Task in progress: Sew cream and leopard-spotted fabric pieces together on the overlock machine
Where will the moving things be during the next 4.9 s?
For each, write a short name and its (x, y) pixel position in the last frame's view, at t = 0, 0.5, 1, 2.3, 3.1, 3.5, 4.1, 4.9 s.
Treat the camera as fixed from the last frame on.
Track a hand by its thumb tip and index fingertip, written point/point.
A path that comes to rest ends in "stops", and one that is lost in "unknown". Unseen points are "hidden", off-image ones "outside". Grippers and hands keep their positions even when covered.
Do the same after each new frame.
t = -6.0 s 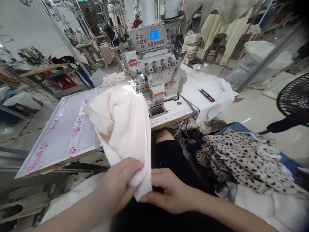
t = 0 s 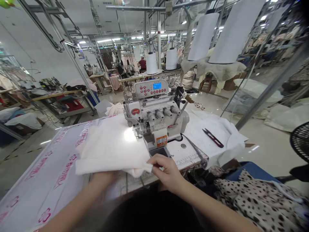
cream fleece garment with leopard-spotted panel: (112, 147) (111, 147) (117, 143) (106, 125) (85, 165) (87, 157) (91, 178) (73, 201)
right hand: (151, 167)/(147, 169) (153, 170)/(146, 167) (153, 175)/(147, 177) (156, 158)/(151, 155) (155, 160)/(154, 161) (155, 159)/(154, 161) (155, 161)/(153, 162) (84, 214)/(77, 203)

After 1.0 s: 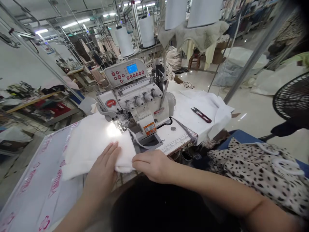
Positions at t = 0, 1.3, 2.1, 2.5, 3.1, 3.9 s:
cream fleece garment with leopard-spotted panel: (96, 143) (84, 125) (70, 171) (68, 163) (82, 181) (65, 207)
left hand: (113, 164)/(121, 149) (109, 127)/(114, 127) outside (86, 184)/(85, 171) (72, 146)/(75, 145) (54, 218)/(55, 202)
right hand: (140, 166)/(135, 168) (145, 148)/(140, 145) (146, 149)/(145, 150) (146, 148)/(146, 150) (145, 150)/(143, 152) (80, 216)/(71, 207)

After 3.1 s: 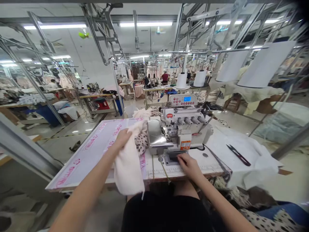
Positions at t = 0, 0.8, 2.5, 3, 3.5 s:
cream fleece garment with leopard-spotted panel: (129, 158) (120, 168) (120, 170) (96, 176) outside
left hand: (134, 131)/(133, 132) (114, 171)/(114, 162) unknown
right hand: (180, 159)/(177, 160) (126, 180)/(123, 170) (129, 126)/(134, 130) (100, 117)/(110, 119) (67, 169)/(70, 171)

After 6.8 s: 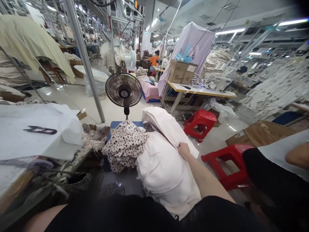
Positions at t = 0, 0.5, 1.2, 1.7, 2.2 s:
long cream fabric strip: (169, 129) (129, 154) hidden hidden hidden
right hand: (177, 145)/(178, 143) (123, 168)/(121, 166) outside unknown

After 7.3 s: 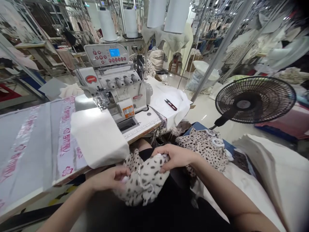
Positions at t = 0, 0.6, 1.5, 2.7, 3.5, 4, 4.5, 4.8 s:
long cream fabric strip: (99, 137) (99, 137) (99, 137) (99, 137) (99, 137) (99, 137) (99, 137) (109, 132)
leopard-spotted fabric piece with white ears: (144, 180) (142, 160) (140, 171) (141, 175) (152, 173) (143, 165) (75, 177) (74, 161)
left hand: (126, 190)/(132, 182) (108, 169)/(108, 169) (113, 174)/(109, 170) (116, 179)/(120, 172) unknown
right hand: (163, 174)/(152, 163) (168, 146)/(164, 144) (166, 157)/(165, 152) (169, 166)/(163, 162) (152, 156)/(150, 157) (151, 146)/(149, 145) (128, 191)/(126, 185) (118, 143)/(115, 137)

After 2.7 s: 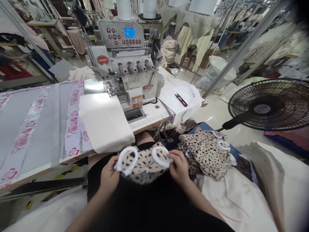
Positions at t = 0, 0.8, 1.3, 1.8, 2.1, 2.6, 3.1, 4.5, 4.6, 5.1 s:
long cream fabric strip: (105, 122) (105, 122) (105, 122) (105, 122) (116, 119) (131, 155) (99, 98) (87, 97) stops
leopard-spotted fabric piece with white ears: (144, 165) (159, 166) (153, 157) (81, 157) (81, 142) (92, 142) (92, 137) (95, 132) (94, 131) (91, 131)
right hand: (173, 161)/(167, 156) (161, 149)/(159, 149) (163, 138)/(160, 136) (130, 178)/(128, 172) (125, 131)/(122, 124) (115, 131)/(116, 134) (115, 146)/(124, 145) (114, 146)/(125, 142) (114, 145)/(125, 142) (116, 137)/(126, 136)

